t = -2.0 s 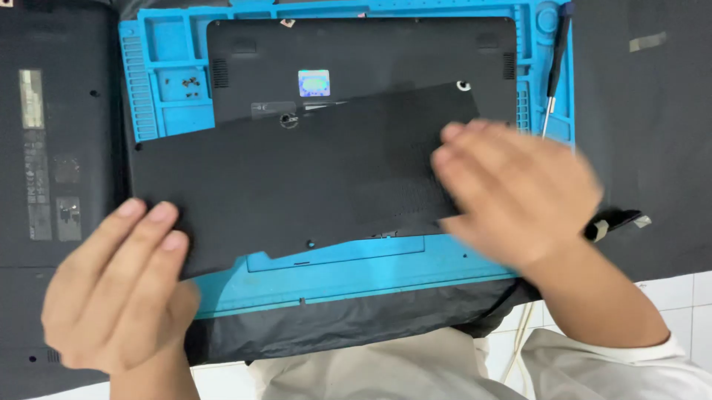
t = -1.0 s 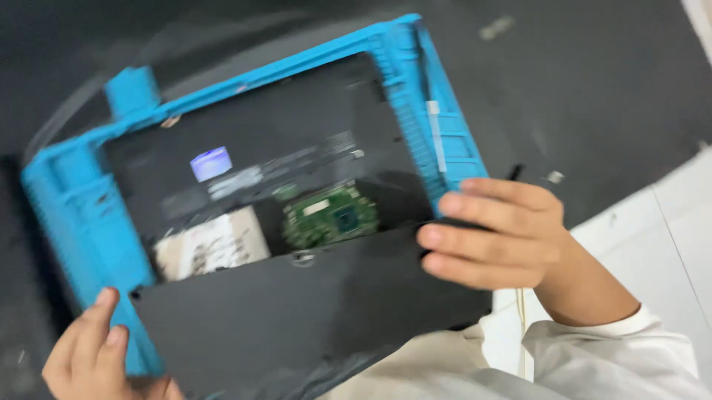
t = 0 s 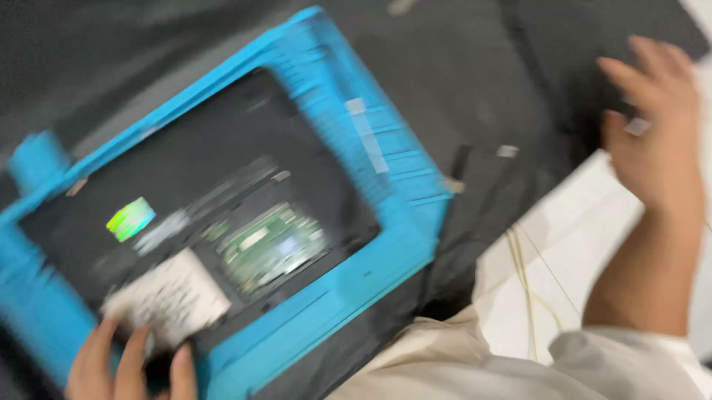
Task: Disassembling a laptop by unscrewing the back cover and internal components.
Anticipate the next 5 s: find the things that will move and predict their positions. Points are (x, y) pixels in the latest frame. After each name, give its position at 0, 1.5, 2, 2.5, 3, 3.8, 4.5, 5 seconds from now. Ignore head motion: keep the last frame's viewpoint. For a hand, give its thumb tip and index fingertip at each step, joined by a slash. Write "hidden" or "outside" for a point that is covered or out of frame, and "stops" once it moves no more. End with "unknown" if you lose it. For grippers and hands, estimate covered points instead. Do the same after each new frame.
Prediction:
black access panel: (595, 56) (359, 160) (359, 160) (359, 160) (359, 160) (359, 160) hidden hidden
laptop with red chassis: (206, 222) (316, 237) (311, 301) (234, 256) (246, 249) (232, 272) (242, 240) (242, 240)
black laptop bottom cover with openings: (200, 211) (323, 223) (307, 303) (254, 248) (264, 241) (254, 258) (279, 223) (277, 216)
left hand: (175, 350)/(133, 337) outside/(212, 366) outside/(229, 379) outside/(201, 377) outside/(159, 396) outside (329, 324)/(278, 271) (327, 321)/(279, 271)
right hand: (608, 119)/(603, 70) (384, 208)/(366, 203) (380, 228)/(347, 250) (293, 224)/(262, 174) (276, 141)/(275, 131) (264, 164)/(269, 132) (217, 119)/(249, 113) (194, 119)/(243, 107)

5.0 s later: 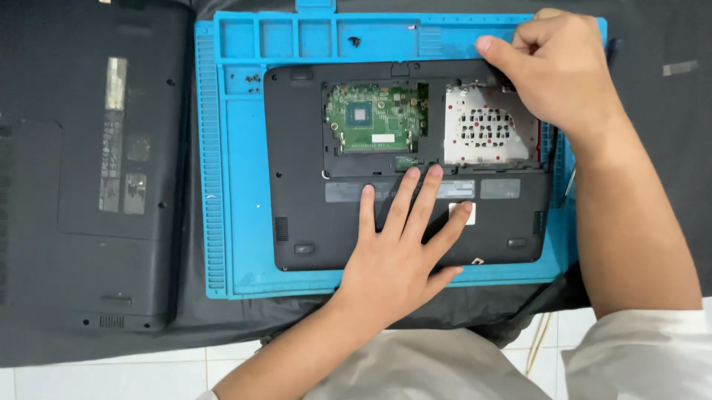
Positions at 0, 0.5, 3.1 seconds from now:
black laptop bottom cover with openings: (406, 172) (426, 174) outside
left hand: (457, 274)/(466, 206) (442, 257)/(458, 220) (331, 255)/(326, 220)
right hand: (487, 51)/(522, 69) (526, 23)/(537, 42) outside

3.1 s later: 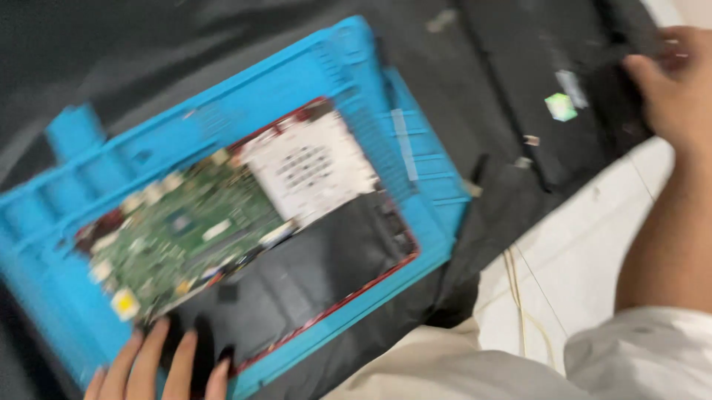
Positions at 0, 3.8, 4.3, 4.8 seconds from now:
black and blue screwdriver: (395, 109) (195, 99) (190, 102) (59, 234)
left hand: (217, 360)/(189, 335) (278, 332)/(236, 274) (275, 332)/(233, 275) (267, 334)/(220, 286)
right hand: (633, 63)/(658, 36) (265, 60)/(271, 56) (254, 96)/(262, 92) outside

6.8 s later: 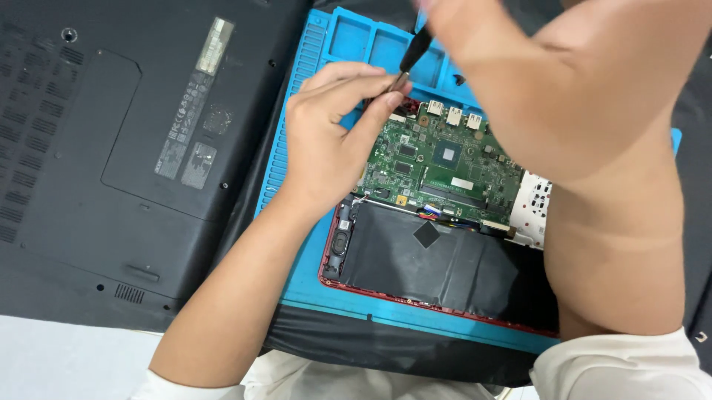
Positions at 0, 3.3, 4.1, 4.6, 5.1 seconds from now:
black and blue screwdriver: (414, 53) hidden hidden (463, 42) (453, 57)
left hand: (395, 96)/(405, 77) (414, 228)/(423, 204) (415, 266)/(428, 226) (419, 266)/(429, 226) (420, 274)/(431, 227)

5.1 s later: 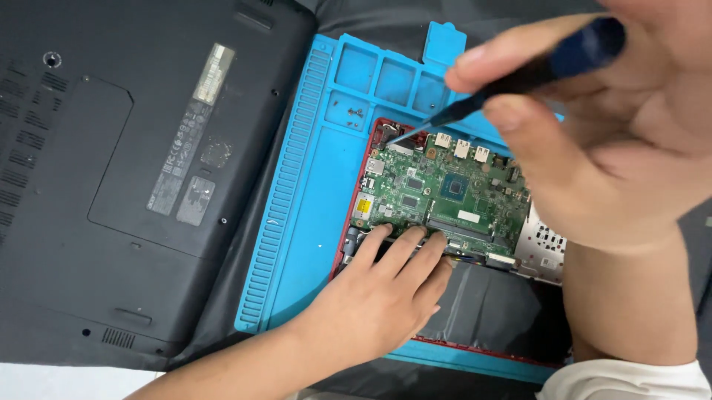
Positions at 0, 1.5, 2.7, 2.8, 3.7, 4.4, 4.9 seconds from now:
black and blue screwdriver: (484, 98) (455, 90) (435, 108) (451, 89) (454, 93) (451, 68) (451, 61)
right hand: (502, 95)/(557, 43) (500, 102)/(543, 19) (451, 109)/(519, 20) (448, 102)/(510, 18) (479, 102)/(538, 40) unknown

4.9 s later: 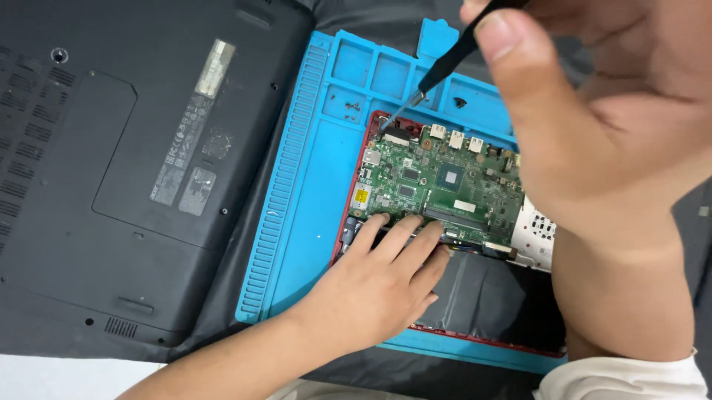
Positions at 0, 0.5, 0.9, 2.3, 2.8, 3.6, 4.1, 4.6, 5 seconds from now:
black and blue screwdriver: (447, 63) (574, 39) (593, 53) (521, 29) hidden hidden (439, 143) (433, 146) (431, 141)
left hand: (427, 303)/(440, 251) (431, 283)/(440, 239) (415, 238)/(423, 211) (383, 120)/(393, 110) (399, 173)/(398, 122) (388, 154)/(399, 131) (391, 144)/(395, 130) (389, 142)/(395, 135) (393, 147)/(396, 139)
right hand: (631, 64)/(641, 51) outside outside/(683, 61) (659, 138)/(649, 129) unknown

